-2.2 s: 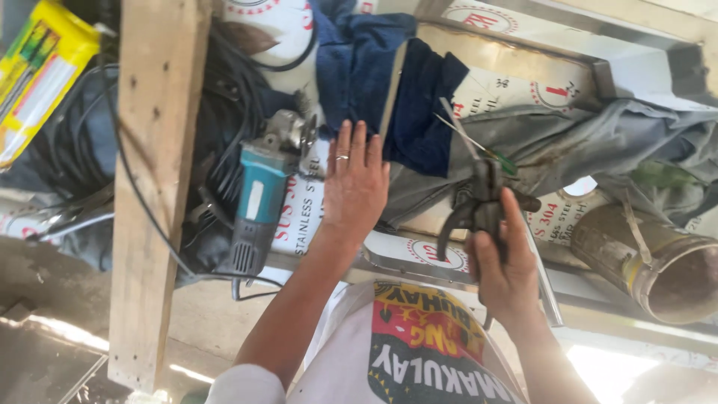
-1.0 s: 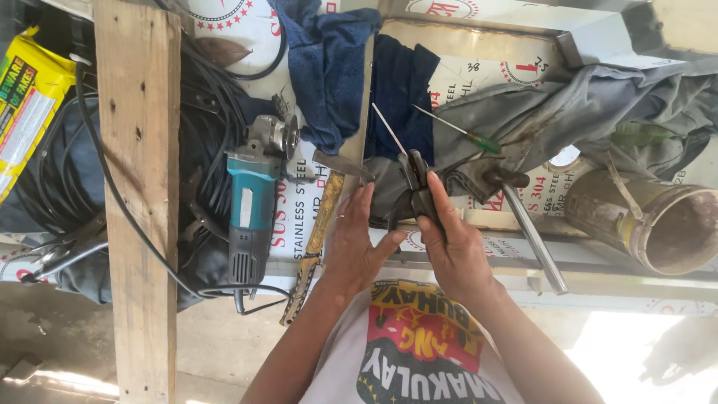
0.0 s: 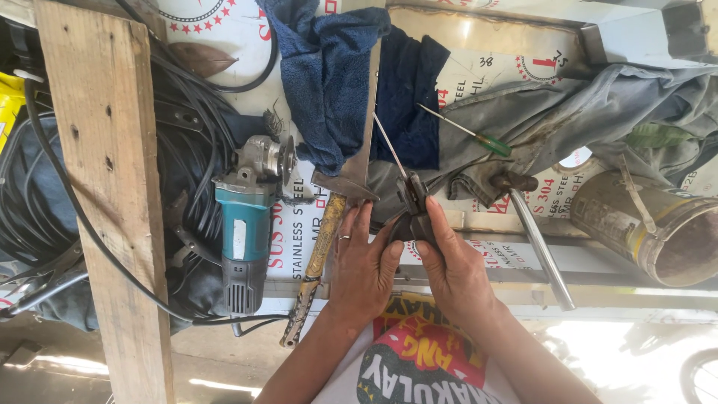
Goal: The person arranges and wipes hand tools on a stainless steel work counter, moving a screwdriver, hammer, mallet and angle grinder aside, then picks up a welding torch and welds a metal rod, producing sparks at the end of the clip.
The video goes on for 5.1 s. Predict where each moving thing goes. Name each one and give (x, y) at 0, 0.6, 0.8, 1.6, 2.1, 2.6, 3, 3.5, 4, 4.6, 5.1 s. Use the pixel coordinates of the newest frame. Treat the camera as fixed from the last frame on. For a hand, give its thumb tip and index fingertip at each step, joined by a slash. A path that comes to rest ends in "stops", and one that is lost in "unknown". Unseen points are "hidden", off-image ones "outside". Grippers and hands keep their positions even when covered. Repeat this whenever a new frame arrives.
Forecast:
black welding electrode holder with rod: (418, 219) (418, 219) (418, 217) (416, 220) (420, 219) (451, 220) (448, 227) (441, 243) (445, 242) (451, 238) (450, 237)
blue terry cloth: (325, 81) (325, 81) (325, 81) (325, 81) (325, 81) (327, 57) (328, 58) (324, 64) (328, 77) (329, 53) (328, 49)
left hand: (399, 244)/(397, 215) (398, 244)/(396, 215) (399, 244)/(397, 215) (399, 243)/(398, 214) (400, 245)/(394, 214) (374, 126)/(371, 108) (363, 137)/(363, 111) (362, 139)/(362, 117) (357, 175)/(350, 159) (369, 107)/(362, 95) (370, 112)/(360, 100)
right hand: (420, 246)/(434, 200) (421, 246)/(434, 199) (420, 246)/(434, 198) (419, 246)/(432, 199) (426, 248)/(436, 201) (445, 246)/(467, 201) (446, 253)/(467, 206) (445, 271)/(456, 221) (446, 270)/(460, 223) (451, 266)/(466, 219) (449, 264)/(465, 217)

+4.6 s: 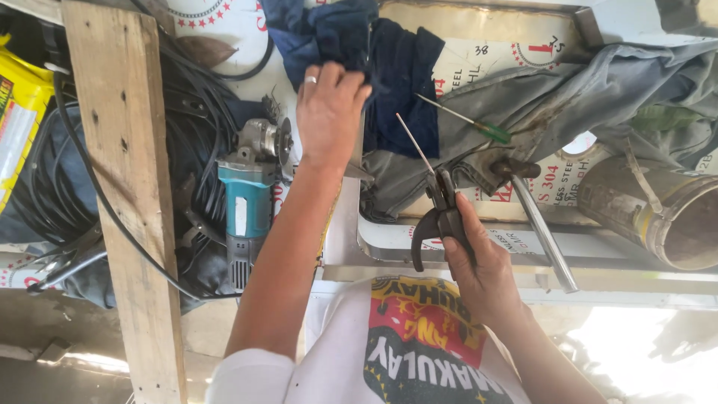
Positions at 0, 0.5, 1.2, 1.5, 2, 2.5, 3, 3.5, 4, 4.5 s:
black welding electrode holder with rod: (449, 217) (448, 216) (445, 221) (439, 222) (426, 228) (417, 230) (414, 229) (414, 226) (424, 226) (502, 246)
blue terry cloth: (325, 39) (324, 34) (325, 52) (320, 57) (317, 84) (317, 84) (317, 84) (317, 84) (317, 84) (332, 80)
left hand: (367, 93)/(360, 81) (369, 98)/(359, 87) (352, 124)/(343, 110) (340, 131)/(336, 122) (347, 159)/(340, 146) (395, 253)/(400, 253) (394, 251)/(402, 255) (394, 253)/(399, 252) (390, 242)/(389, 230) (361, 163)/(340, 135)
right hand: (449, 244)/(463, 197) (447, 242)/(462, 195) (444, 245)/(460, 198) (441, 246)/(453, 200) (432, 251)/(438, 204) (427, 253)/(434, 206) (424, 252)/(430, 206) (424, 251)/(429, 204) (434, 250)/(438, 205) (493, 267)/(521, 224)

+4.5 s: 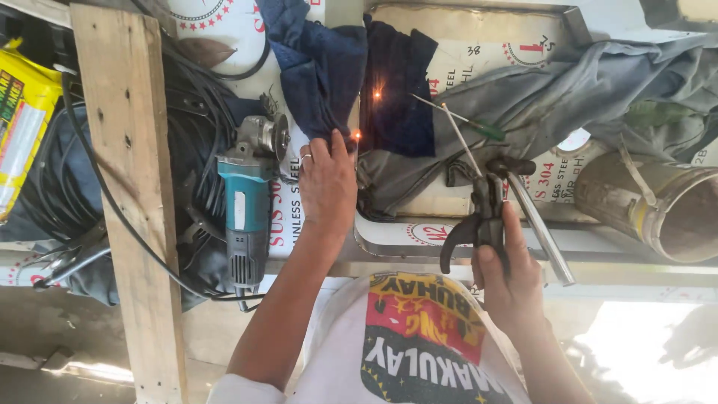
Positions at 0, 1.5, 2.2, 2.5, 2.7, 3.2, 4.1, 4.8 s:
black welding electrode holder with rod: (488, 224) (715, 222) (681, 247) stops
blue terry cloth: (320, 70) (349, 79) (350, 72) (354, 72) (353, 79) (328, 84) (341, 78) (338, 81)
yellow-handled hammer: (319, 242) (319, 242) (319, 242) (319, 242) (319, 242) (310, 251) (385, 189) (416, 192)
left hand: (356, 158)/(335, 132) (372, 145)/(368, 109) (372, 144)/(364, 112) (374, 141)/(365, 113) (370, 137)/(363, 112) (363, 134)/(355, 123) (347, 114)/(356, 98) (358, 138)/(364, 108)
right hand: (484, 251)/(509, 207) (649, 222)/(677, 217) (512, 214)/(528, 195) (500, 201)/(520, 181) (406, 215)/(409, 198) (308, 244)/(309, 236) (382, 189)/(405, 153) (414, 186)/(430, 153)

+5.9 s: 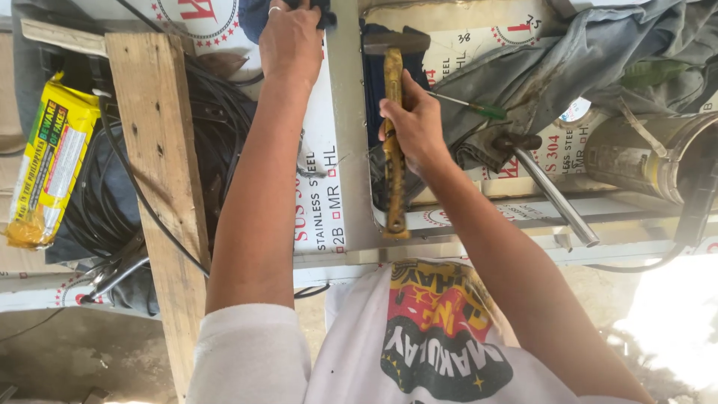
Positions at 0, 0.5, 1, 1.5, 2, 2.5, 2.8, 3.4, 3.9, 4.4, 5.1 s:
blue terry cloth: (260, 16) (261, 18) (255, 28) (283, 34) (335, 174) (327, 153) (327, 151) (323, 142) stops
yellow-handled hammer: (393, 123) (403, 121) (403, 211) (400, 222) (475, 236) (495, 255) (452, 222) (426, 212) (431, 216) (433, 212) (429, 221)
left hand: (319, 34)/(316, 14) (322, 35)/(318, 15) (321, 22)/(312, 23) (336, 54)/(333, 41) (363, 238)/(347, 221) (355, 188)/(336, 157) (341, 183)/(340, 155) (358, 189)/(349, 156) (361, 190)/(349, 156) (362, 197)/(348, 162) (364, 163)/(347, 125)
right hand: (386, 103)/(403, 68) (390, 105)/(405, 63) (395, 186)/(410, 152) (392, 195)/(407, 161) (466, 210)/(470, 176) (478, 230)/(477, 195) (431, 205)/(428, 177) (408, 204)/(402, 180) (409, 209)/(404, 186) (414, 202)/(412, 178) (420, 192)/(410, 192)

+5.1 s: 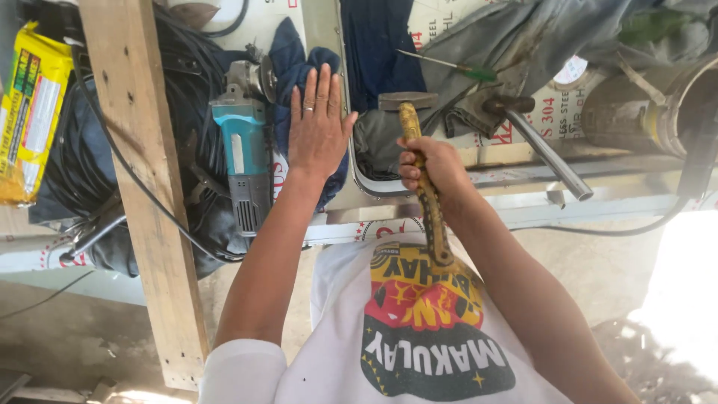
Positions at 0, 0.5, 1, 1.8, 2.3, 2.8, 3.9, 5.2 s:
yellow-handled hammer: (421, 168) (389, 191) (388, 214) (391, 242) (405, 246) (445, 169) (447, 151) (205, 148)
steel-handled ball-peen hammer: (541, 146) (541, 146) (541, 146) (541, 146) (541, 146) (541, 146) (508, 203) (404, 266)
left hand: (355, 118)/(336, 77) (351, 142)/(336, 97) (351, 156)/(338, 103) (350, 159)/(336, 107) (350, 160)/(334, 109) (350, 157)/(337, 106) (465, 163)/(447, 151) (375, 263)/(348, 191)
right hand: (411, 142)/(402, 143) (379, 165)/(381, 174) (380, 180)/(385, 197) (378, 212)/(382, 224) (391, 215)/(394, 228) (440, 141)/(455, 154) (497, 196)/(495, 189) (390, 238)/(399, 207)

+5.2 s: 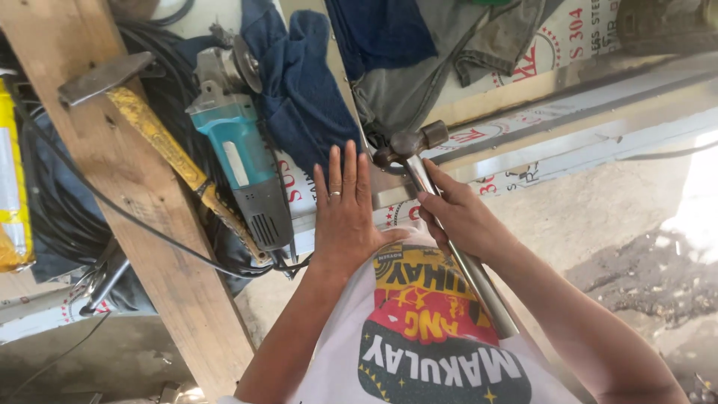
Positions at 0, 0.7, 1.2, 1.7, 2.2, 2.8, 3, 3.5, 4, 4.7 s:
steel-handled ball-peen hammer: (447, 224) (452, 209) (477, 196) (474, 199) (439, 211) (438, 208) (458, 187) (459, 106) (445, 80) (445, 80)
left hand: (410, 227)/(361, 154) (415, 220)/(355, 157) (416, 219)/(356, 159) (414, 216)/(356, 160) (414, 216)/(356, 160) (402, 205)/(356, 160) (407, 208)/(354, 157) (425, 202)/(365, 143) (399, 131)/(371, 97) (401, 120)/(367, 98)
right hand: (422, 196)/(422, 158) (429, 190)/(432, 154) (453, 185)/(461, 152) (455, 178)/(460, 143) (418, 189)/(421, 154) (415, 187)/(419, 151) (432, 165)/(442, 127) (432, 89)/(435, 86) outside outside

